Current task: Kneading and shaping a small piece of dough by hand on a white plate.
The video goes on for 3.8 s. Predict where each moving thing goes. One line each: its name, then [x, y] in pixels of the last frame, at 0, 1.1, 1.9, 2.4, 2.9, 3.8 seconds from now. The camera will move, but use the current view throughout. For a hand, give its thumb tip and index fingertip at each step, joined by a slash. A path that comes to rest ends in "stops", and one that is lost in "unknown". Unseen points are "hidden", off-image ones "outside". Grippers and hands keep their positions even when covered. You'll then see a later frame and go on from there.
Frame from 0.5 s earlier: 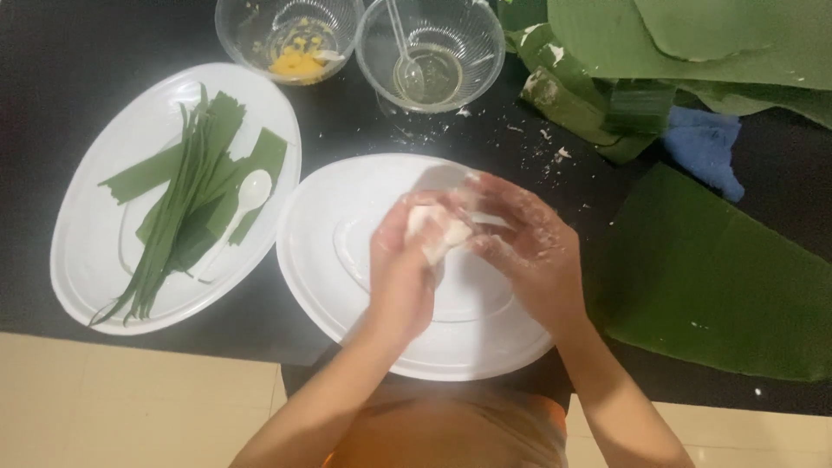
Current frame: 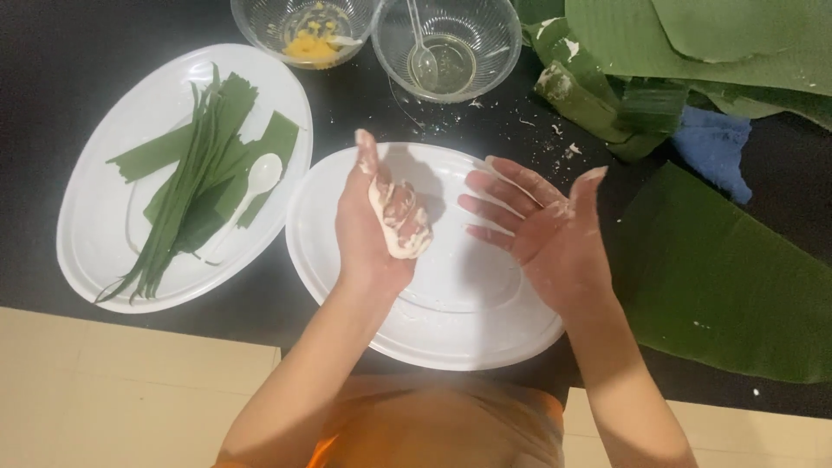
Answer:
white dough piece: [398, 218] [462, 245] [425, 207] stops
left hand: [355, 132]/[375, 203] [472, 258]/[488, 239] [514, 274]/[484, 181] [517, 266]/[521, 212] [510, 269]/[530, 200] [529, 265]/[575, 260]
right hand: [606, 171]/[497, 162] [662, 208]/[510, 153] [633, 272]/[518, 142] [642, 265]/[529, 149] [653, 264]/[535, 152] [616, 280]/[556, 216]

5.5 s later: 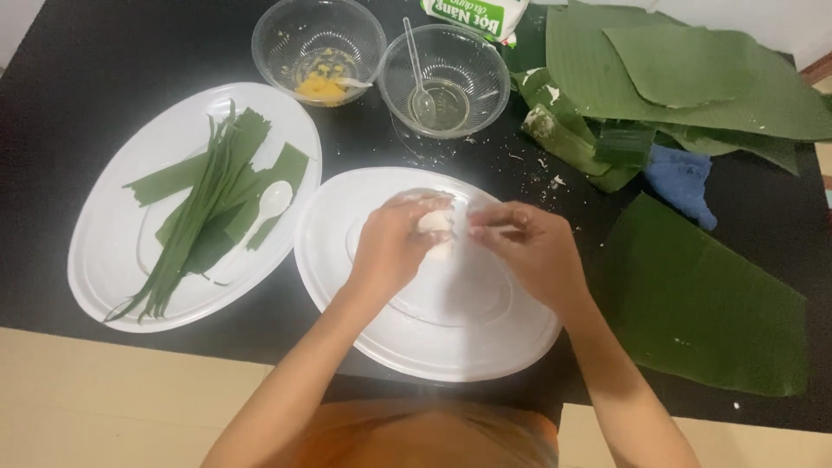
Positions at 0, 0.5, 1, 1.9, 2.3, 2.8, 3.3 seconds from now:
white dough piece: [437, 227] [467, 247] [475, 246] [487, 243] [488, 251] [439, 231] [394, 214]
left hand: [449, 235]/[452, 205] [462, 227]/[466, 214] [489, 274]/[488, 208] [477, 292]/[496, 263] [444, 252]/[438, 202] [403, 178]/[446, 190] [328, 164]/[376, 187]
right hand: [475, 231]/[476, 219] [486, 198]/[458, 195] [522, 190]/[447, 204] [530, 185]/[475, 199] [518, 171]/[491, 225] [439, 258]/[435, 218] [461, 273]/[453, 238]

